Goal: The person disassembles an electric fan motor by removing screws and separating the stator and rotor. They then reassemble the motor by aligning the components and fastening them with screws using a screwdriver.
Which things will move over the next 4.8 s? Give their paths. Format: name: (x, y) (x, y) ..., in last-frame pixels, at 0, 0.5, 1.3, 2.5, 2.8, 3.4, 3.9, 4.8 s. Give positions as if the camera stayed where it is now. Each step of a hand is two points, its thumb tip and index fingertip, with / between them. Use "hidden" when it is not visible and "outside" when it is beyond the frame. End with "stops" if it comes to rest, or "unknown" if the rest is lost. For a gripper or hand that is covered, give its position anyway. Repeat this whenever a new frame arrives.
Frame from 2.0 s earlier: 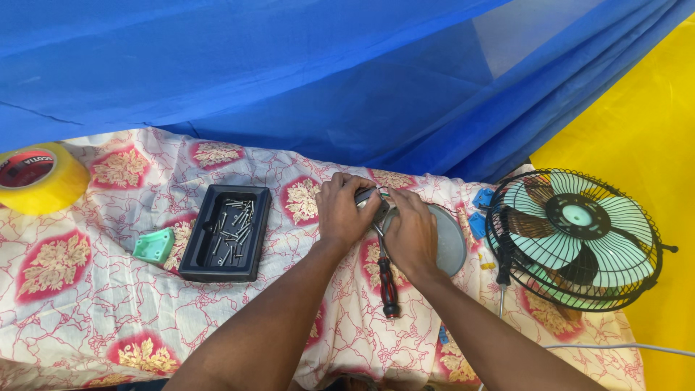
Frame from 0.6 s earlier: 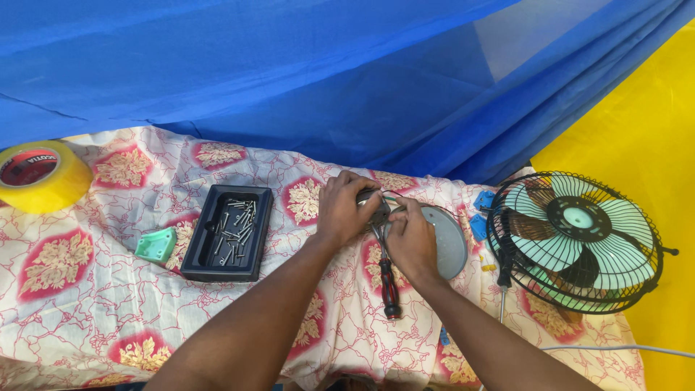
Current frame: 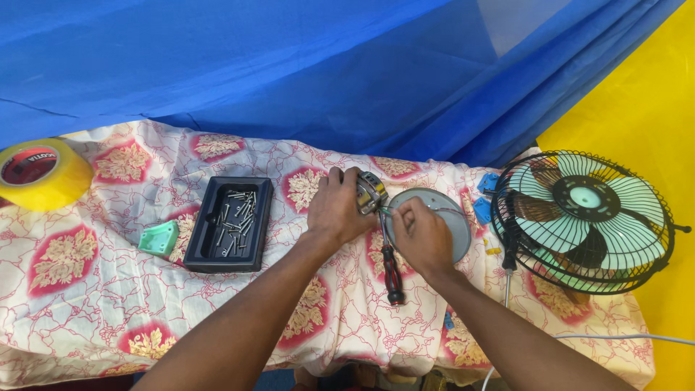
metal fan motor with wires: (367, 192) (354, 182) (345, 181) (346, 178) stops
screwdriver with red and black handle: (389, 257) (390, 252) (408, 235) (398, 205) (398, 206) (396, 216) (396, 211) (396, 209)
left hand: (374, 225)/(353, 173) (354, 200)/(340, 151) (354, 200)/(323, 173) (345, 197)/(333, 188) stops
right hand: (395, 215)/(402, 215) (374, 254)/(397, 239) (405, 236)/(397, 238) (405, 218)/(401, 203) (406, 219)/(401, 204) (400, 226)/(397, 213) (400, 219)/(401, 219) (401, 222)/(404, 214)

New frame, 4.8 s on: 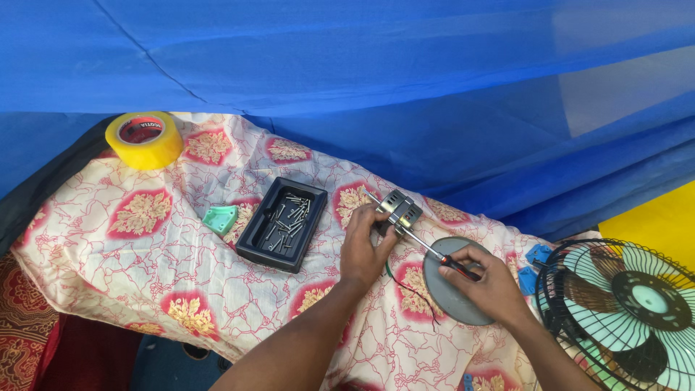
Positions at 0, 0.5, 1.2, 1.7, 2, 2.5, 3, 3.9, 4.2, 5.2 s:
right hand: (442, 271)/(447, 264) (442, 270)/(449, 263) (443, 269)/(448, 253) (445, 270)/(454, 258) (453, 275)/(462, 261) (453, 273)/(460, 255) (445, 274)/(450, 256) (443, 268)/(440, 270) (431, 267)/(440, 257) (440, 262)/(433, 266)

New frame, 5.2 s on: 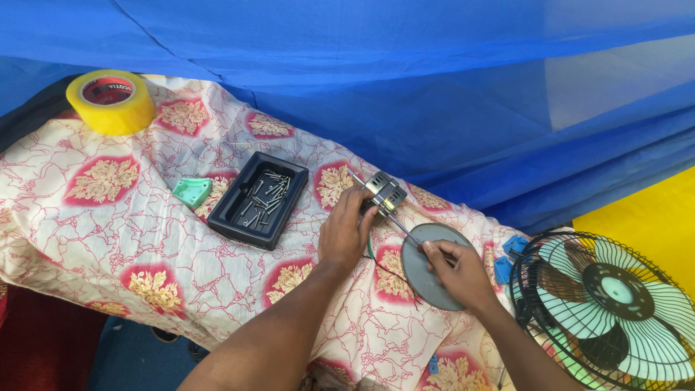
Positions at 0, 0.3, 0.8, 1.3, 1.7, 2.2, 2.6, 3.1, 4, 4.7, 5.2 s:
right hand: (426, 248)/(419, 252) (428, 248)/(424, 247) (426, 250)/(431, 239) (426, 251)/(429, 244) (427, 247)/(427, 244) (422, 248)/(419, 255) (422, 246)/(423, 252) (424, 251)/(425, 251) (419, 255)/(433, 250) (417, 256)/(430, 248) (428, 256)/(440, 247)

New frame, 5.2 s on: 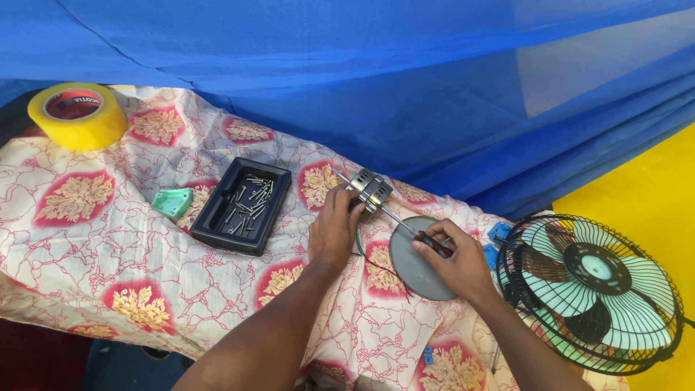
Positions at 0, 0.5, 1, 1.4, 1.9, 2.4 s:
right hand: (415, 247)/(426, 237) (407, 245)/(416, 234) (410, 244)/(420, 235) (410, 246)/(419, 236) (411, 244)/(421, 235) (413, 240)/(411, 239)

